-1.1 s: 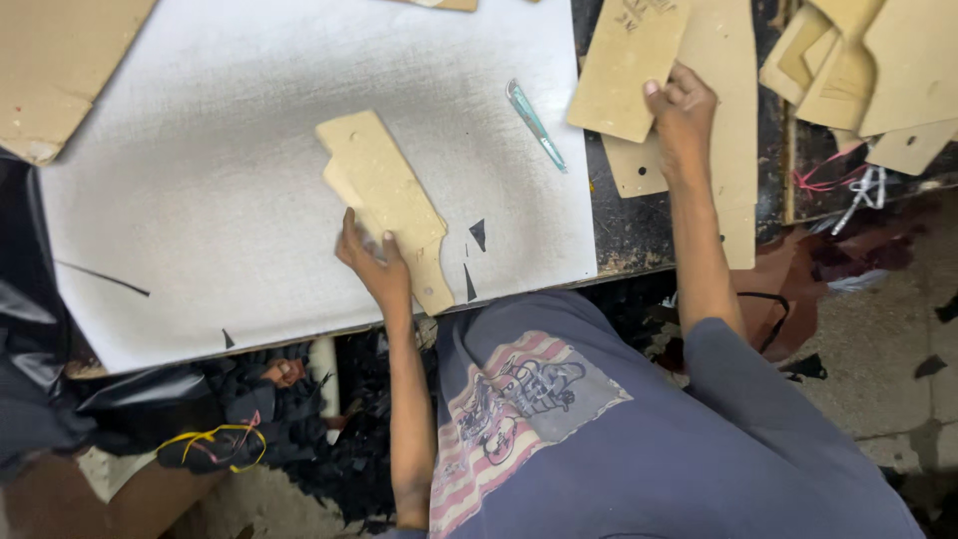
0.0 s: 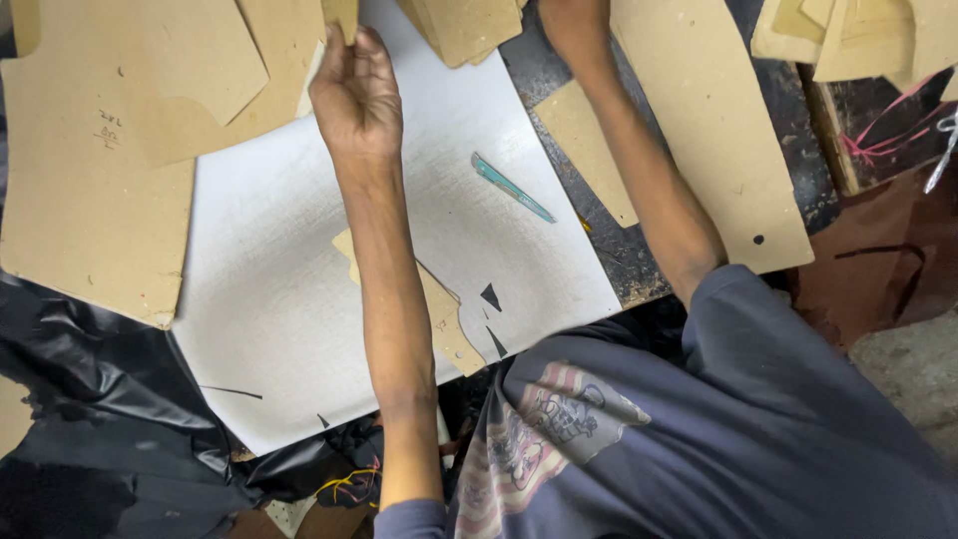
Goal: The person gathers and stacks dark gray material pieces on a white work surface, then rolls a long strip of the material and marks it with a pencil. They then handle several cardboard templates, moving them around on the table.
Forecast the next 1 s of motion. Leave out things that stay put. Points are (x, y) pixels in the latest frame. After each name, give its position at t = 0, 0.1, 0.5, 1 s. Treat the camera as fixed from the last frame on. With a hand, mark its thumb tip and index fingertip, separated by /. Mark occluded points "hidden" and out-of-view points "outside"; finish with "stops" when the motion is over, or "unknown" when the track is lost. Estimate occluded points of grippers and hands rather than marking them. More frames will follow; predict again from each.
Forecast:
stack of long shaped cardboard templates: (425, 304) (425, 304) (357, 286) (332, 332)
small tan cardboard template: (341, 16) (369, 32) hidden hidden
left hand: (341, 31)/(353, 20) (358, 56)/(368, 41) (357, 312)/(338, 303) (356, 344)/(362, 319)

